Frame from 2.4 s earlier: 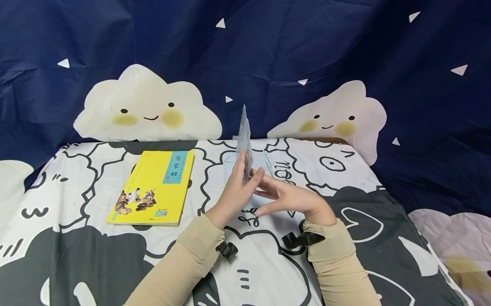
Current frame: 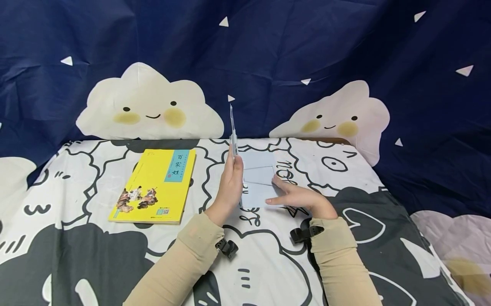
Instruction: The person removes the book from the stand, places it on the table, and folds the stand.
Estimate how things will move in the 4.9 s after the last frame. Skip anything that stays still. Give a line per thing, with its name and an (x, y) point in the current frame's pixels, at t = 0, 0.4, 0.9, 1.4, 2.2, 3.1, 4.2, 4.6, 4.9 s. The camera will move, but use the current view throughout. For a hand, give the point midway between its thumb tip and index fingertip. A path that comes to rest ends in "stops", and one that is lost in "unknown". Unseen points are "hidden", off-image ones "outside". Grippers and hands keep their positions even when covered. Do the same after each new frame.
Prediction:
light blue folding book stand: (239, 163) (239, 163) (243, 160) (248, 158) (259, 158) (267, 166) (267, 174) stops
right hand: (275, 187) (273, 189) (269, 169) (267, 159) (285, 152) (303, 163) (303, 184) (302, 188) (302, 190)

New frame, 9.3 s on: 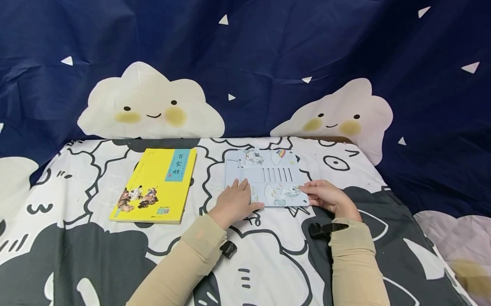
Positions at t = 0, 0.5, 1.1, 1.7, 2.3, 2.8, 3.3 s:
left hand: (261, 194) (263, 192) (267, 160) (270, 155) unknown

